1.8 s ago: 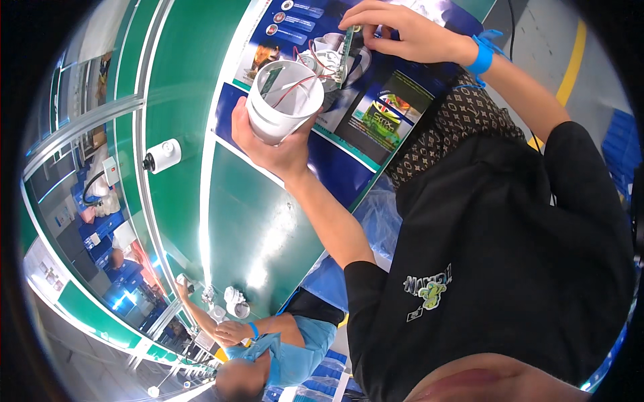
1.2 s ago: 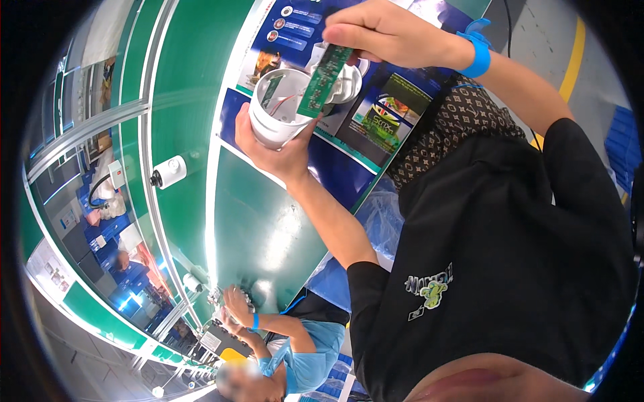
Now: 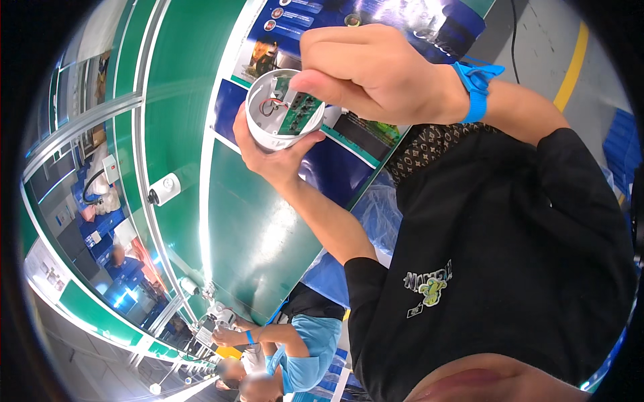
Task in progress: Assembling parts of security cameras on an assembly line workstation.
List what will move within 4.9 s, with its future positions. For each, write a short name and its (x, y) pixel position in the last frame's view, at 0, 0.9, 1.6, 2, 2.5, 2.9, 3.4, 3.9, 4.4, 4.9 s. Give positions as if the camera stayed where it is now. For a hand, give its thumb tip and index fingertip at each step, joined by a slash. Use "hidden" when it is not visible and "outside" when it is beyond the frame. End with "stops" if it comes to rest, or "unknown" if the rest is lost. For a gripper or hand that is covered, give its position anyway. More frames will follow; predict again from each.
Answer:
white cylindrical camera housing: (284, 111) (297, 108) (311, 106) (314, 108) (311, 110) (312, 107) (320, 107) (309, 94) (316, 96) (314, 97)
green circuit board: (300, 113) (311, 108) (327, 109) (328, 113) (323, 118) (322, 117) hidden hidden hidden hidden
white ribbed motor module: hidden hidden (395, 86) (396, 90) (395, 99) (391, 111) (394, 107) (383, 80) (363, 79) (350, 73)
left hand: (331, 136)/(246, 104) (333, 134)/(266, 95) (344, 136)/(284, 92) (344, 137)/(287, 91) (343, 138)/(286, 93) (346, 136)/(290, 90) (350, 131)/(291, 86) (345, 111)/(276, 83) (345, 99)/(286, 88) (360, 96)/(287, 83)
right hand: (296, 101)/(315, 82) (308, 95)/(327, 82) (347, 100)/(289, 60) (346, 108)/(297, 79) (338, 114)/(297, 87) (335, 119)/(304, 85) (338, 126)/(275, 61) (386, 104)/(379, 48) (381, 97)/(333, 54) (365, 103)/(327, 51)

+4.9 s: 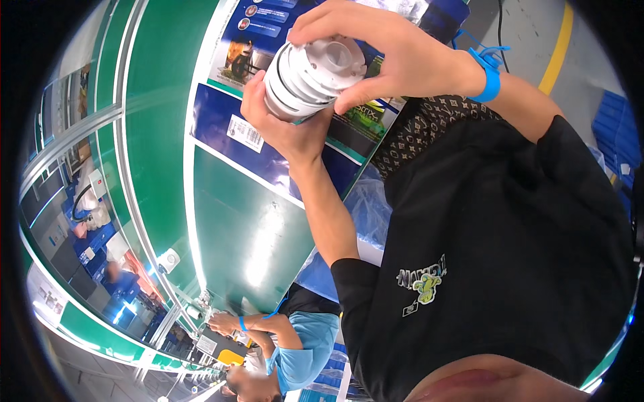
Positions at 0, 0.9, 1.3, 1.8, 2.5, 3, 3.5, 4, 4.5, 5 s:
white cylindrical camera housing: (292, 94) (300, 92) (295, 93) (303, 92) (306, 88) (332, 71) (313, 75) (311, 71) (314, 80) (312, 65)
white ribbed motor module: (327, 66) (325, 66) (336, 65) (342, 81) (347, 99) (286, 75) (278, 84) (271, 81) (277, 122) (288, 119)
left hand: (340, 89)/(262, 82) (352, 97)/(274, 70) (354, 99)/(266, 77) (356, 99)/(277, 76) (340, 93)/(277, 91) (349, 89)/(277, 56) (285, 69)/(281, 38) (291, 68)/(278, 39) (323, 110)/(250, 75) (352, 120)/(240, 73)
right hand: (345, 97)/(300, 44) (339, 117)/(306, 23) (340, 115)/(329, 13) (353, 107)/(312, 54) (377, 128)/(331, 91) (344, 125)/(275, 38) (324, 106)/(267, 57) (314, 110)/(260, 61) (311, 119)/(270, 77) (311, 118)/(283, 80)

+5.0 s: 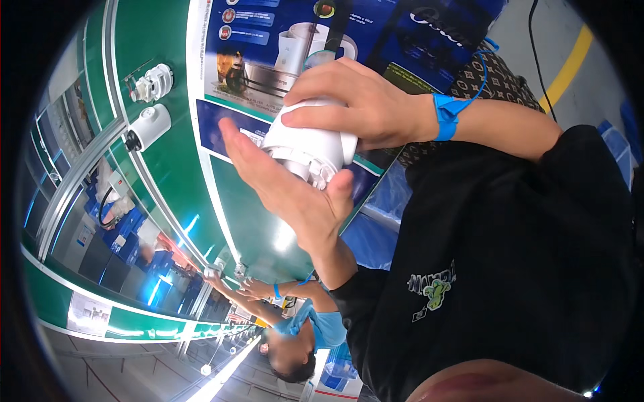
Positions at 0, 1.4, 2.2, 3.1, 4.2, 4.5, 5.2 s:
white cylindrical camera housing: (314, 133) (467, 220) (138, 110) (127, 239) stops
white ribbed motor module: (300, 166) (423, 167) hidden hidden hidden hidden hidden
left hand: (366, 168)/(237, 129) (481, 220)/(397, 205) (181, 63)/(134, 88) (239, 80)/(188, 106) (266, 77)/(227, 78) (406, 349)/(430, 332) outside
right hand: (324, 141)/(287, 121) (473, 225)/(466, 161) (420, 133)/(335, 56) (455, 108)/outside unknown

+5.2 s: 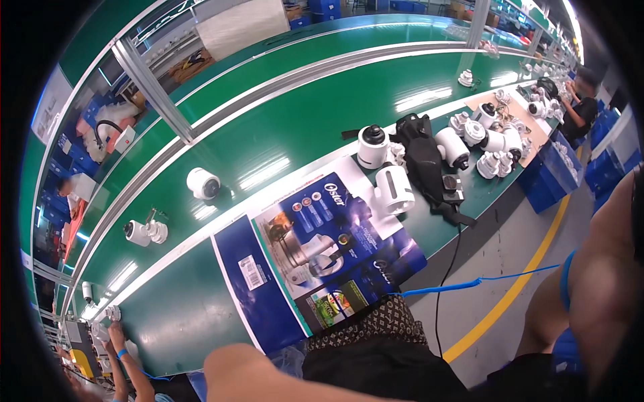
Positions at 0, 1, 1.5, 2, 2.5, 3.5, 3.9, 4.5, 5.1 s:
white cylindrical camera housing: (393, 190) (393, 190) (393, 190) (393, 190) (393, 190) (371, 238) (297, 213) (300, 215) (311, 212)

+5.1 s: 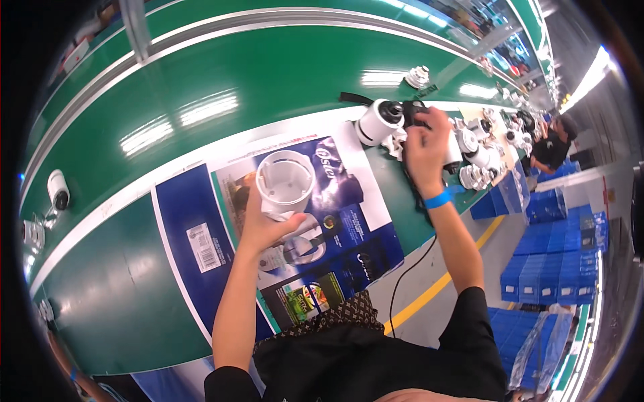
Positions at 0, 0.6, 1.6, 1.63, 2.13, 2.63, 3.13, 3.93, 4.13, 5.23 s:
white cylindrical camera housing: (285, 183) (310, 180) (321, 184) (321, 184) (323, 205) (315, 205) (320, 207) (316, 205) (317, 205) (319, 220)
left hand: (302, 217)/(271, 169) (321, 220)/(285, 163) (322, 221)/(297, 171) (321, 220)/(295, 170) (312, 227)/(302, 184) (301, 228)/(295, 181) (305, 231)/(303, 182) (301, 231)/(296, 182) (302, 232)/(296, 182) (269, 108)/(252, 77)
right hand: (412, 127)/(429, 109) (352, 210)/(348, 195) (362, 197)/(361, 192) (363, 198)/(362, 193) (351, 208)/(352, 198) (341, 214)/(344, 194) (344, 209)/(344, 201) (342, 205)/(342, 200) (343, 206)/(342, 201) (342, 216)/(346, 212)

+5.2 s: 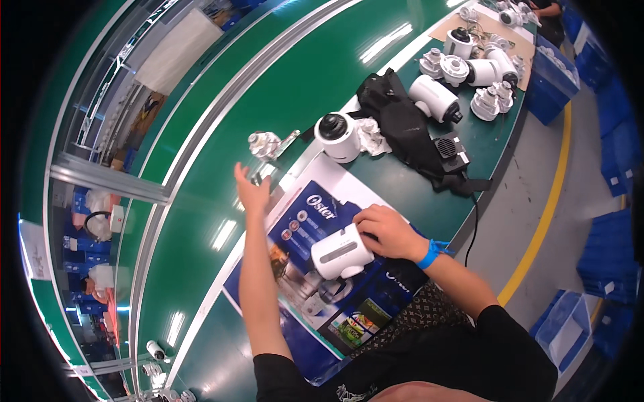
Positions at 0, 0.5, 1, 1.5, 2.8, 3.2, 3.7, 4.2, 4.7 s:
white cylindrical camera housing: (341, 253) (337, 254) (338, 256) (353, 267) (292, 267) (297, 272) (302, 275) (306, 277) (308, 277)
white ribbed motor module: (264, 145) (247, 159) (305, 199) (320, 209) stops
narrow green circuit board: (288, 141) (291, 140) (344, 208) (352, 194) (357, 167) (325, 232) (320, 273) (321, 274) (317, 279)
left hand: (268, 177)/(238, 165) (258, 171)/(236, 161) (324, 214)/(299, 191) (362, 296)/(335, 251) (320, 284)/(272, 259) (324, 285)/(272, 264) (326, 285)/(276, 270) (323, 283)/(275, 275) (321, 282)/(280, 276)
right hand: (362, 238)/(362, 234) (354, 238)/(354, 235) (357, 239)/(357, 237) (363, 252)/(360, 249) (367, 163)/(371, 159) (353, 224)/(344, 227) (348, 260)/(331, 254) (348, 269)/(338, 262) (341, 276)/(330, 269)

